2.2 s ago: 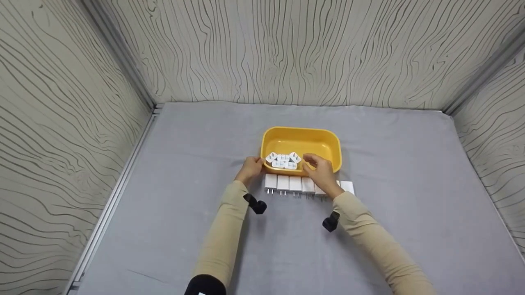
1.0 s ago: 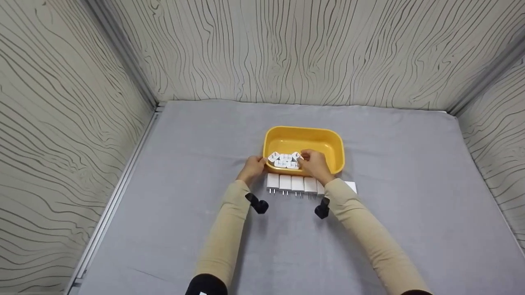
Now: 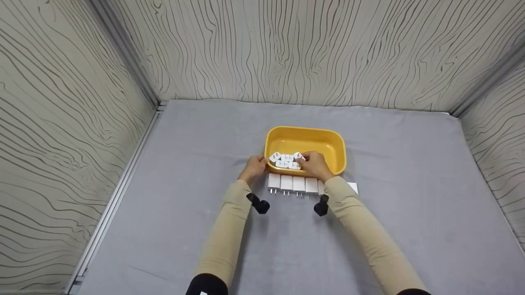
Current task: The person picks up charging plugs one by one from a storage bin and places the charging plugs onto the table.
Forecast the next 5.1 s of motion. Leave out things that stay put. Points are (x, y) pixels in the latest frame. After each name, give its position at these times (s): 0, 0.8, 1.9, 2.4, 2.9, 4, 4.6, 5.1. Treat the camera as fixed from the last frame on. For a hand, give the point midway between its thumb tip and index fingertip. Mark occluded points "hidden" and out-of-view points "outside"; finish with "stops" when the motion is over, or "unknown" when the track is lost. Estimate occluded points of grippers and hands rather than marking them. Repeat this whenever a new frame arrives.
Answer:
white charging plug: (299, 157) (300, 156) (308, 158) (309, 160) (313, 163) (325, 167) (331, 171) (338, 175)
right hand: (303, 167) (305, 164) (314, 165) (316, 167) (321, 170) (333, 176) (340, 181) (346, 185)

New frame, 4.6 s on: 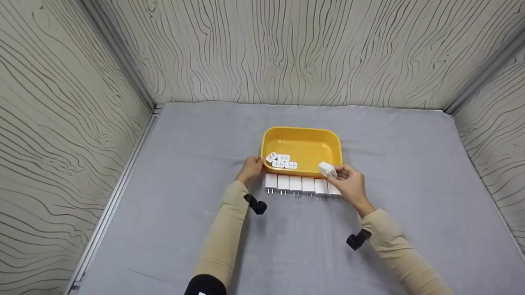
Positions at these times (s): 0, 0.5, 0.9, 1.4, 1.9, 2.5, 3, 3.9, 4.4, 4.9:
white charging plug: (327, 170) (334, 173) (344, 176) (353, 178) (358, 180) (361, 181) (362, 183) (361, 184) stops
right hand: (336, 180) (342, 184) (352, 186) (362, 190) (365, 192) (369, 192) stops

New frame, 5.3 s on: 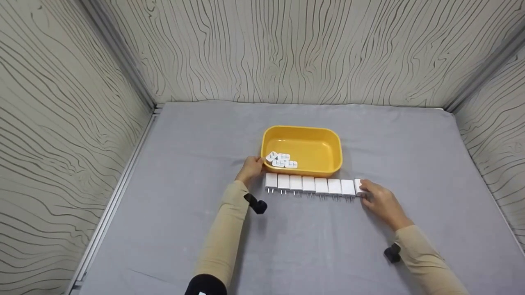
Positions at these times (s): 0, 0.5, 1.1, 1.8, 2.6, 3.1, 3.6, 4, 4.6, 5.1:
right hand: (368, 199) (368, 201) (363, 199) (357, 199) (338, 196) (331, 194) (326, 191) (322, 189) (314, 186) (310, 181)

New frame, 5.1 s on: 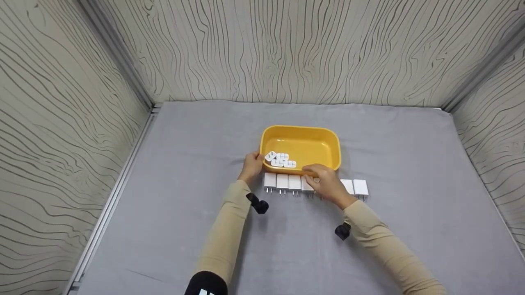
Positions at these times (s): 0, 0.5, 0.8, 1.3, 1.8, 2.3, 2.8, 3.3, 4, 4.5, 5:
right hand: (309, 180) (307, 174) (305, 172) (301, 169) (299, 168) (296, 169) (293, 168) (292, 172) (297, 172) (299, 171) (301, 171)

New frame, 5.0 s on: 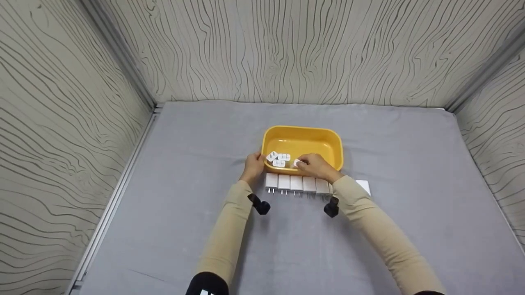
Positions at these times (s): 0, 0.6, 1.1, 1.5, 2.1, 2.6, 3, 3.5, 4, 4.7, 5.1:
white charging plug: (299, 164) (301, 164) (302, 164) (306, 164) (311, 165) (318, 165) (325, 166) (335, 168) (343, 171) (353, 175) (358, 177)
right hand: (302, 172) (303, 173) (303, 173) (310, 171) (315, 171) (324, 173) (332, 173) (342, 175) (350, 179) (360, 183) (364, 186)

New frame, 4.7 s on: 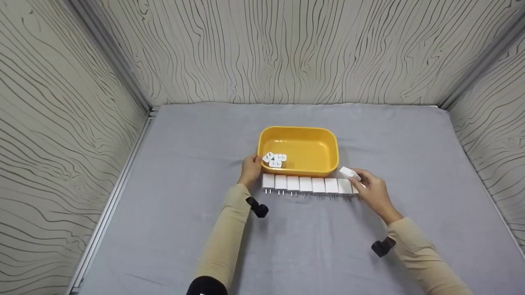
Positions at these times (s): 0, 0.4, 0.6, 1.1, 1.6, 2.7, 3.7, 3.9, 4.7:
white charging plug: (349, 174) (354, 176) (357, 178) (363, 178) (370, 182) stops
right hand: (356, 182) (360, 184) (363, 185) (371, 187) (378, 190) (378, 197) (374, 195) (373, 195) (362, 194)

